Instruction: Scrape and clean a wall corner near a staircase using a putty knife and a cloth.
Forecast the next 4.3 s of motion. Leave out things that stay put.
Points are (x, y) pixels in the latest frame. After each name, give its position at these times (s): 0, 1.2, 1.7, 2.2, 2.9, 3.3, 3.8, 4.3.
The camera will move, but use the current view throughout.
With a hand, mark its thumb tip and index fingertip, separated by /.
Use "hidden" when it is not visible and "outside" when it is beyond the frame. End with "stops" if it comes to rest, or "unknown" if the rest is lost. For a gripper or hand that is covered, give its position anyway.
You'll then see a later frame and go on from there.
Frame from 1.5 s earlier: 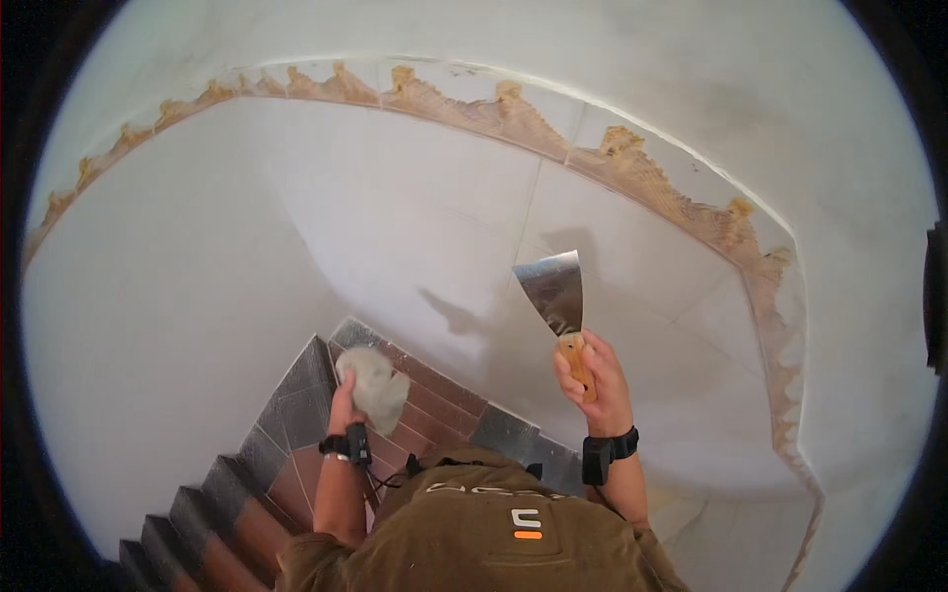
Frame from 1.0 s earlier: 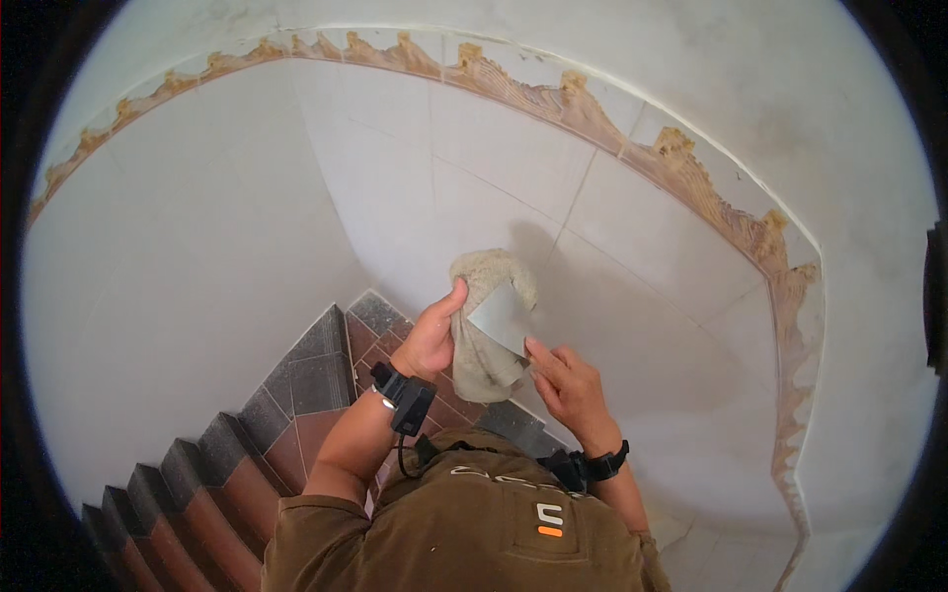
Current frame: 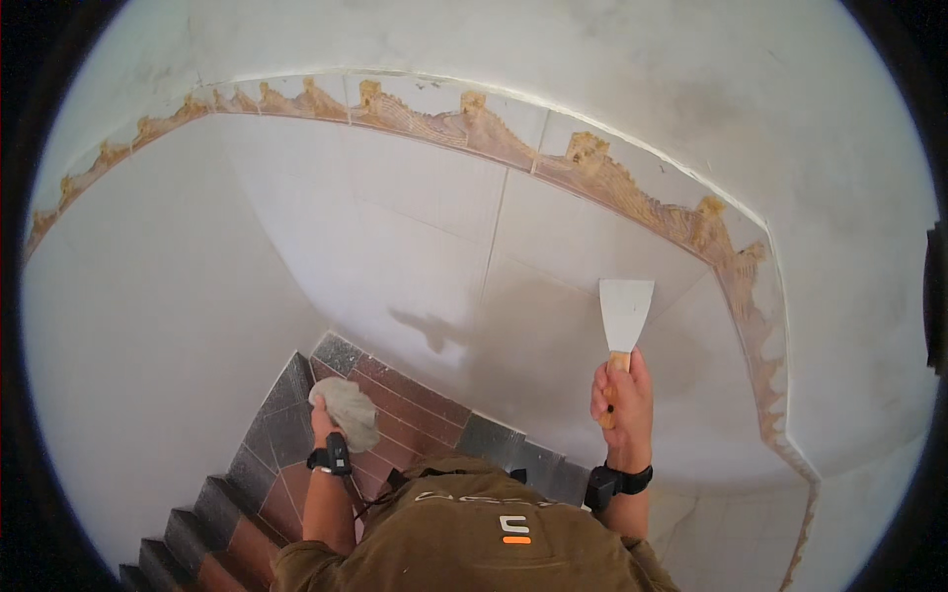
wooden-handled putty knife: (622, 343) (583, 318) (575, 321) (561, 324) (526, 289) (598, 345) (570, 328) (551, 319)
beige cleaning cloth: (348, 411) (345, 442) (347, 437) (347, 442) (344, 453) (350, 445) (339, 450) (337, 463)
left hand: (316, 391)/(334, 386) (313, 428)/(331, 421) (312, 424)/(331, 417) (311, 433)/(331, 424) (311, 442)/(329, 433) (317, 431)/(338, 423) (304, 438)/(324, 428) (302, 453)/(323, 443)
right hand: (613, 362)/(614, 341) (576, 345)/(575, 332) (566, 345)/(566, 332) (552, 344)/(550, 338) (537, 306)/(524, 298) (602, 358)/(591, 349) (572, 340)/(559, 345) (552, 332)/(545, 337)

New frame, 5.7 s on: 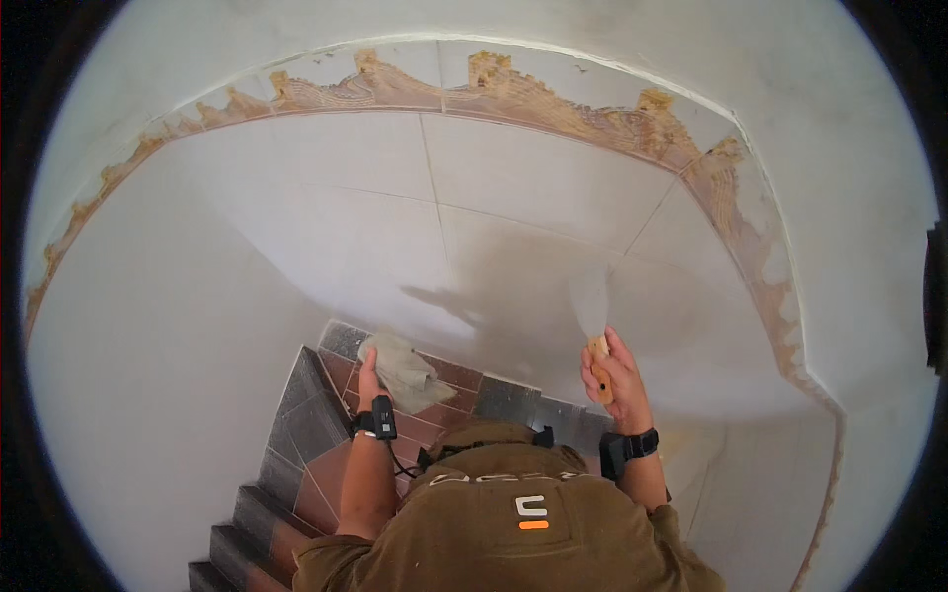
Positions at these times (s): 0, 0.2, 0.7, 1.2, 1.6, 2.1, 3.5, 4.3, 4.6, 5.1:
wooden-handled putty knife: (594, 332) (603, 332) (593, 317) (620, 325) (601, 316) (555, 291) (563, 302) (538, 305) (551, 309) (555, 302)
beige cleaning cloth: (404, 371) (394, 415) (398, 339) (590, 271) (482, 241) (374, 396) (381, 505) (368, 480) (368, 477) (362, 461)
left hand: (371, 346)/(386, 340) (354, 404)/(372, 395) (377, 321)/(386, 311) (578, 294)/(583, 260) (476, 265)/(478, 229) (327, 388)/(346, 367) (351, 506)/(363, 492) (335, 472)/(345, 462) (335, 471)/(348, 459) (335, 446)/(351, 441)
right hand: (600, 349)/(593, 325) (605, 353)/(604, 326) (600, 334)/(589, 315) (624, 343)/(614, 327) (607, 331)/(596, 320) (564, 310)/(559, 285) (566, 316)/(565, 298) (545, 322)/(539, 305) (560, 325)/(554, 307) (567, 314)/(553, 313)

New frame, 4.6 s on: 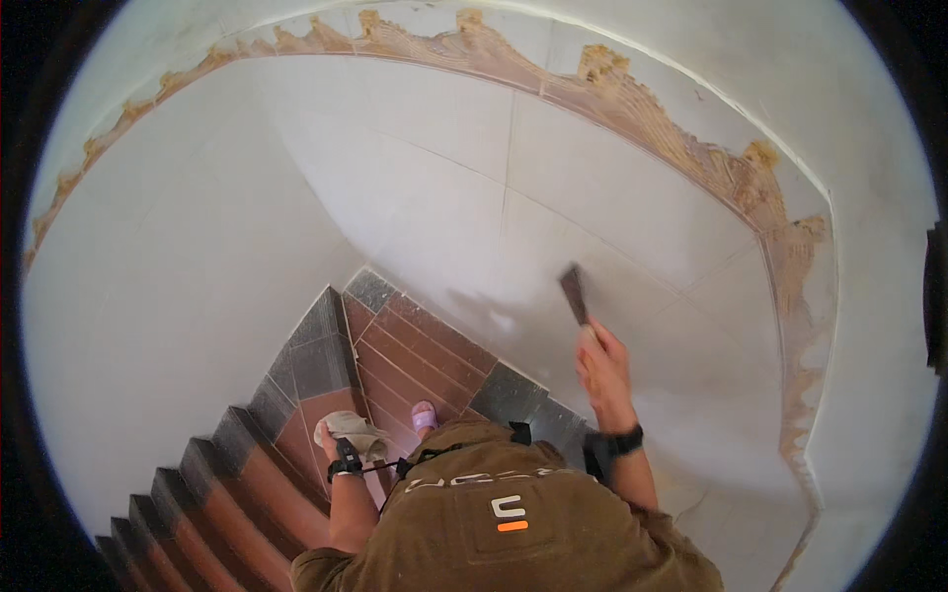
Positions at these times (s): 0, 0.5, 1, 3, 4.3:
wooden-handled putty knife: (581, 318) (587, 314) (640, 386) (594, 305) (626, 343)
beige cleaning cloth: (353, 434) (351, 417) (358, 409) (348, 384) (366, 391)
left hand: (323, 419)/(338, 410) (329, 396)/(346, 394) (332, 385)/(348, 382) (321, 358)/(343, 363) (335, 368)/(354, 366)
right hand: (584, 337)/(583, 317) (596, 329)/(582, 324) (640, 401)/(633, 403) (598, 323)/(588, 325) (619, 354)/(612, 355)

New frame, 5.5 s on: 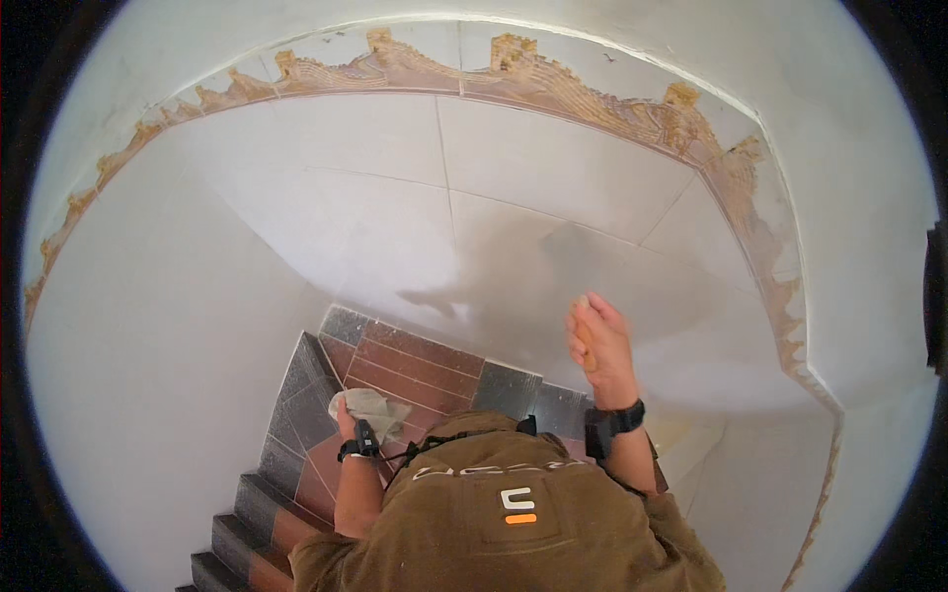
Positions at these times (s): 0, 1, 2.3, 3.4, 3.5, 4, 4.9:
wooden-handled putty knife: (579, 290) (553, 268) (436, 296) (449, 337) (442, 343) (597, 296) (596, 267)
beige cleaning cloth: (372, 413) (360, 415) (364, 353) (377, 352) (378, 349) (361, 383) (366, 422)
left hand: (341, 396)/(359, 390) (327, 408)/(339, 398) (336, 348)/(355, 333) (355, 344)/(370, 329) (354, 344)/(370, 329) (335, 377)/(348, 366) (344, 414)/(360, 406)
right hand: (581, 304)/(574, 301) (556, 280)/(546, 269) (454, 311)/(442, 309) (467, 344)/(452, 336) (467, 350)/(451, 339) (606, 307)/(594, 306) (613, 275)/(604, 272)

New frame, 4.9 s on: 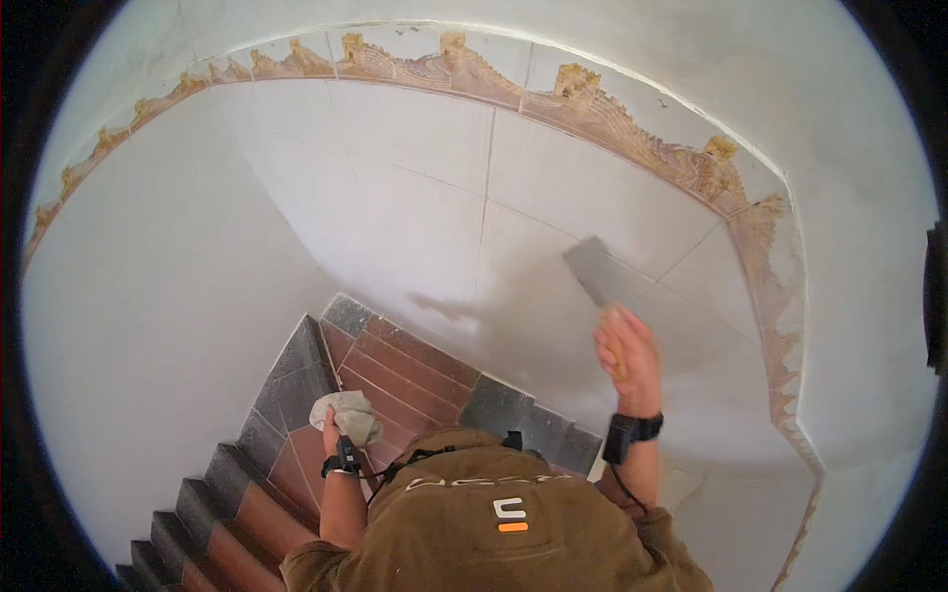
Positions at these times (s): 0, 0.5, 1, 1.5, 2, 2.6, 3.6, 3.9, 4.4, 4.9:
wooden-handled putty knife: (604, 302) (614, 281) (618, 289) (618, 298) (610, 292) (614, 286) (532, 243) (584, 261) (574, 261) (499, 241)
beige cleaning cloth: (350, 416) (340, 437) (348, 441) (347, 433) (347, 431) (349, 439) (354, 441) (354, 453) (352, 446) (340, 430)
left hand: (329, 403)/(346, 399) (320, 429)/(336, 421) (327, 431)/(344, 422) (328, 425)/(345, 418) (332, 426)/(346, 419) (330, 433)/(343, 426) (337, 432)/(353, 425) (338, 446)/(353, 437) (334, 442)/(348, 433) (323, 422)/(333, 417)
right hand: (620, 313)/(612, 308) (626, 291)/(615, 283) (629, 298)/(622, 298) (628, 304)/(619, 305) (618, 298)/(611, 300) (621, 297)/(611, 289) (537, 250)/(530, 243) (592, 271)/(586, 272) (580, 267)/(573, 259) (511, 251)/(502, 243)

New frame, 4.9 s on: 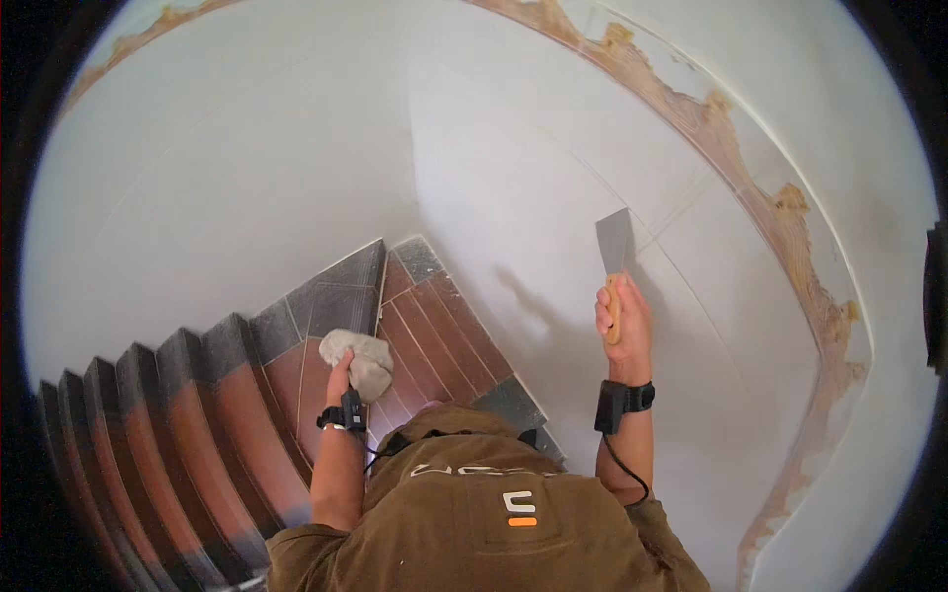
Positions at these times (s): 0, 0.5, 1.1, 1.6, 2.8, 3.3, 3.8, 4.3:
wooden-handled putty knife: (615, 268) (455, 303) (361, 367) (362, 340) (386, 218) (376, 218) (381, 230) (384, 233)
beige cleaning cloth: (361, 363) (379, 349) (322, 365) (330, 353) (395, 371) (396, 373) (392, 367) (385, 363)
left hand: (350, 347)/(362, 347) (358, 337)/(377, 332) (307, 351)/(329, 350) (314, 345)/(335, 341) (376, 371)/(394, 373) (378, 372)/(398, 374) (374, 366)/(394, 369) (368, 363)/(386, 366)
right hand: (622, 284)/(616, 271) (469, 323)/(459, 316) (379, 374)/(365, 365) (369, 328)/(367, 342) (387, 221)/(391, 218) (380, 222)/(380, 218) (383, 234)/(384, 231) (386, 237)/(387, 233)

